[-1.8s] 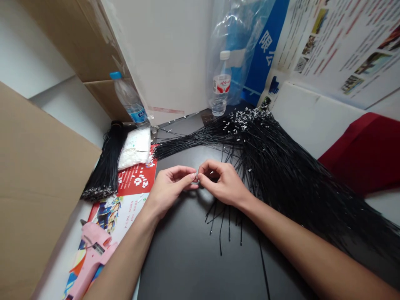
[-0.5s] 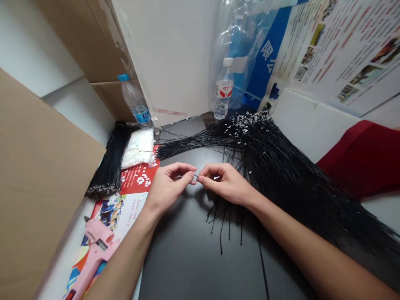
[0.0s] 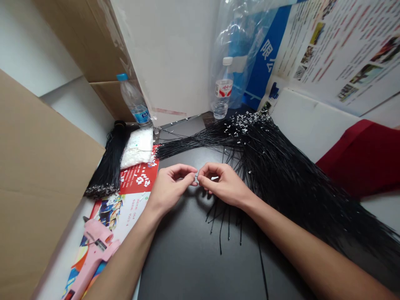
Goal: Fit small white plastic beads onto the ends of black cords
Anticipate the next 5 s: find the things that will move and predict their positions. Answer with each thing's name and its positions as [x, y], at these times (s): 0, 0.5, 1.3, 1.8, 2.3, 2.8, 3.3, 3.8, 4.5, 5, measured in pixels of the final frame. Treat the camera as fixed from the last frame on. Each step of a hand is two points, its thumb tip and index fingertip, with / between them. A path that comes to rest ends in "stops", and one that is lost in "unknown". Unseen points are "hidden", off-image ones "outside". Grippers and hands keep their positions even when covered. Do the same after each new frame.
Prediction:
black cord: hidden hidden hidden hidden hidden hidden [165, 129] [188, 103] [182, 162] [183, 160]
left hand: [199, 174]/[197, 173] [205, 175]/[200, 175] [225, 205]/[220, 180] [241, 226]/[245, 210] [171, 169]/[174, 169] [131, 172]/[141, 171] [146, 178]/[147, 179] [150, 173]/[152, 175] [167, 155]/[163, 159] [176, 159]/[173, 159]
right hand: [197, 180]/[198, 183] [199, 179]/[200, 183] [253, 108]/[260, 107] [229, 175]/[220, 172] [240, 166]/[234, 161] [178, 150]/[177, 147] [158, 124]/[156, 126] [187, 96]/[194, 98] [180, 166]/[184, 163] [184, 159]/[183, 164]

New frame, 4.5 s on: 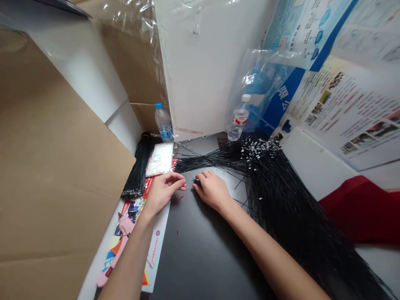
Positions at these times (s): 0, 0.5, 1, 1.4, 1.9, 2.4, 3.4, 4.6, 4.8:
black cord: [196, 181] [198, 182] [207, 192] stops
small white plastic bead: hidden [191, 182] [205, 191] [204, 191] [205, 191] [204, 191] [201, 190] [205, 191] [205, 192]
left hand: [189, 179]/[184, 180] [195, 183]/[191, 180] [208, 189]/[205, 188] [208, 189]/[205, 188] [208, 189]/[205, 190] [207, 189]/[203, 190] [204, 189]/[201, 192] [206, 189]/[202, 183] [208, 189]/[201, 189]
right hand: [195, 185]/[198, 182] [199, 182]/[199, 185] [206, 187]/[207, 194] [205, 187]/[205, 197] [206, 188]/[207, 193] [204, 191]/[203, 194] [205, 192]/[205, 197] stops

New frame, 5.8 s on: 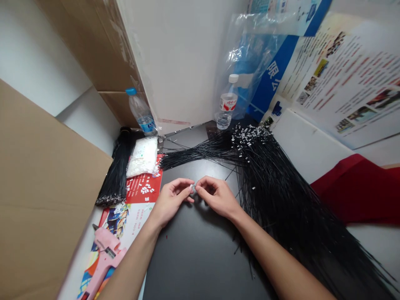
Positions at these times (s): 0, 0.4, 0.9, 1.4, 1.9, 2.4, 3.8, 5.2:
left hand: [197, 187]/[194, 184] [197, 188]/[195, 185] [198, 190]/[196, 187] [198, 192]/[198, 188] [197, 193]/[200, 191] [196, 192]/[200, 191] [197, 188]/[196, 188] [194, 188]/[193, 187]
right hand: [196, 188]/[195, 191] [195, 190]/[195, 194] [195, 190]/[195, 196] [197, 192]/[197, 200] [201, 194]/[200, 201] [200, 194]/[201, 203] [197, 192]/[197, 195] [195, 190]/[196, 193]

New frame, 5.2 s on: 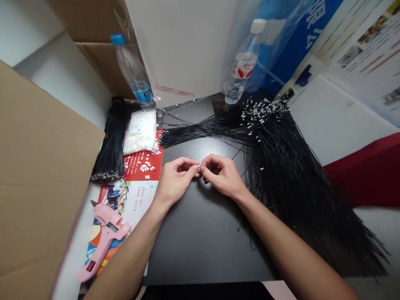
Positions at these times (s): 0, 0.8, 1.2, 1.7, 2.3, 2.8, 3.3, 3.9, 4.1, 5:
black cord: [200, 167] [199, 166] [196, 169] [198, 167] [200, 171] [200, 171] [200, 169] [197, 168] [196, 169] [202, 183]
small white plastic bead: [199, 167] [193, 163] [190, 161] [196, 165] [199, 169] [200, 170] [198, 168] [195, 166] [192, 165] [171, 151]
left hand: [200, 167]/[198, 166] [201, 163]/[197, 164] [192, 158]/[193, 159] [199, 162]/[197, 162] [202, 168]/[202, 166] [203, 170]/[203, 169] [201, 168]/[200, 168] [198, 163]/[194, 163] [196, 162]/[193, 162] [176, 150]/[170, 149]
right hand: [200, 169]/[201, 172] [200, 168]/[198, 169] [202, 178]/[200, 181] [200, 169]/[197, 172] [202, 172]/[200, 176] [202, 173]/[202, 178] [200, 172]/[202, 177] [200, 171]/[198, 171] [199, 174]/[198, 176] [240, 215]/[240, 228]

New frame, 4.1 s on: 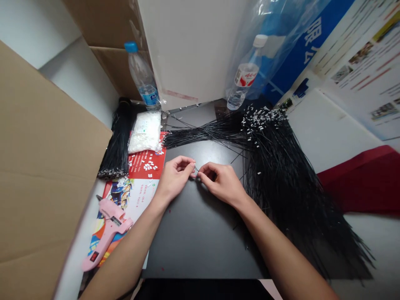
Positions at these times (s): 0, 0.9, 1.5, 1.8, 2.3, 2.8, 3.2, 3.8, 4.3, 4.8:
black cord: [198, 170] [204, 183] [293, 142] hidden hidden hidden hidden hidden hidden hidden
black cord: hidden hidden hidden hidden hidden [171, 141] [201, 9] [208, 164] [205, 169] [204, 170]
small white plastic bead: [194, 166] [176, 152] hidden hidden hidden hidden hidden hidden hidden hidden
small white plastic bead: hidden hidden hidden hidden [156, 164] [156, 163] [157, 157] [198, 163] [199, 166] [201, 168]
left hand: [198, 164]/[195, 164] [181, 152]/[175, 150] [147, 146]/[147, 143] [145, 171]/[146, 172] [153, 165]/[154, 170] [154, 163]/[157, 164] [155, 159]/[157, 161] [201, 164]/[199, 161] [203, 164]/[201, 163] [206, 167]/[203, 165]
right hand: [200, 175]/[199, 177] [237, 214]/[237, 226] [294, 159]/[290, 158] [290, 158]/[298, 153] [184, 146]/[181, 145] [174, 143]/[175, 146] [213, 27]/[200, 17] [211, 167]/[207, 167] [207, 169]/[204, 172] [206, 171]/[204, 174]

